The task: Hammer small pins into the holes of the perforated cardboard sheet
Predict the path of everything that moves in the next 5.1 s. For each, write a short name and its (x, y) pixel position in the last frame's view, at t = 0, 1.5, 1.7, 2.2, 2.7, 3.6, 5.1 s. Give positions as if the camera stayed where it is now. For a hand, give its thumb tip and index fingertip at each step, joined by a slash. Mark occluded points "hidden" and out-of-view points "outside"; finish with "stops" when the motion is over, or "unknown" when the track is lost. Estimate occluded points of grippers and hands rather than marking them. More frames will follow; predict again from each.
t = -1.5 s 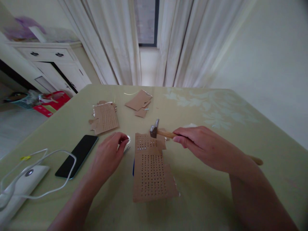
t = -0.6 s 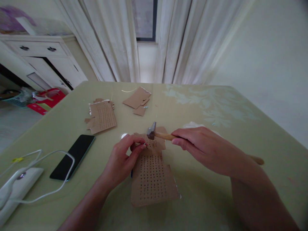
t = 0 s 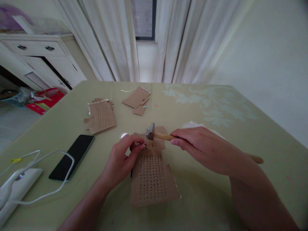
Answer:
small wooden-handled hammer: (161, 136) (157, 141) (157, 140) (155, 144) (154, 145) (161, 139) (162, 138)
small metal pin: hidden hidden hidden hidden hidden (126, 149) (147, 144)
left hand: (141, 144)/(144, 145) (141, 146)/(146, 149) (142, 146)/(145, 149) (143, 148)/(141, 156) (137, 148)/(144, 147) (122, 149)/(120, 151) (145, 145)/(149, 144)
right hand: (170, 140)/(170, 145) (168, 145)/(169, 152) (168, 145)/(167, 151) (167, 148)/(167, 153) (164, 148)/(169, 156) (169, 142)/(171, 150) (170, 142)/(174, 149)

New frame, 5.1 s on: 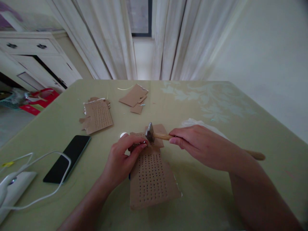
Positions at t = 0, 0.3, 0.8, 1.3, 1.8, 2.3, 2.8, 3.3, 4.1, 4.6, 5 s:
small wooden-handled hammer: (160, 136) (160, 136) (160, 137) (166, 126) (159, 139) (162, 135) (159, 142) (157, 142) (161, 136) (162, 134) (166, 131)
small metal pin: hidden hidden hidden hidden hidden hidden hidden hidden (121, 144) (119, 143) (134, 136)
left hand: (143, 143)/(147, 143) (143, 143)/(147, 143) (143, 143)/(147, 143) (144, 144)/(147, 145) (144, 144)/(148, 146) (145, 145)/(148, 147) (145, 147)/(149, 149) (150, 152)/(147, 133) (118, 145)/(113, 149) (114, 146)/(112, 152) (132, 138)/(133, 135)
right hand: (169, 140)/(173, 147) (169, 140)/(173, 147) (169, 140)/(172, 147) (176, 131)/(181, 142) (172, 143)/(173, 151) (173, 141)/(173, 148) (171, 145)/(172, 152) (168, 144)/(174, 154) (172, 138)/(179, 149) (172, 138)/(175, 146) (176, 135)/(180, 143)

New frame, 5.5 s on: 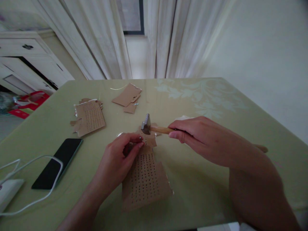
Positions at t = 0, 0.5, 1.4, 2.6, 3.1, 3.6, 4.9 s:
small wooden-handled hammer: (158, 129) (158, 129) (154, 135) (159, 132) (155, 138) (152, 140) (160, 129)
small metal pin: (111, 144) (111, 144) (111, 144) (111, 144) (111, 144) (111, 144) (123, 131)
left hand: (140, 142)/(141, 141) (141, 144)/(142, 144) (141, 145)/(143, 146) (142, 146)/(145, 147) (144, 148)/(142, 147) (147, 150)/(143, 140) (122, 132)/(123, 130)
right hand: (167, 132)/(175, 142) (168, 133)/(172, 142) (165, 138)/(171, 147) (167, 137)/(171, 146) (165, 140)/(171, 149) (164, 142)/(166, 148) (170, 132)/(174, 141)

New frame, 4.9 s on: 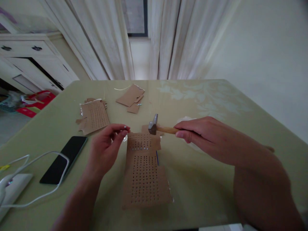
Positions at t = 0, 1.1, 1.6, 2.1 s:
small wooden-handled hammer: (164, 129) (167, 134) (164, 137) (162, 137)
small metal pin: (128, 130) (149, 144) hidden hidden
left hand: (126, 131)/(127, 129) (148, 144)/(151, 146) (147, 145)/(149, 149) (147, 146)/(151, 148)
right hand: (174, 132)/(177, 141) (178, 137)/(179, 146) (175, 139)/(178, 149) (174, 140)/(178, 149)

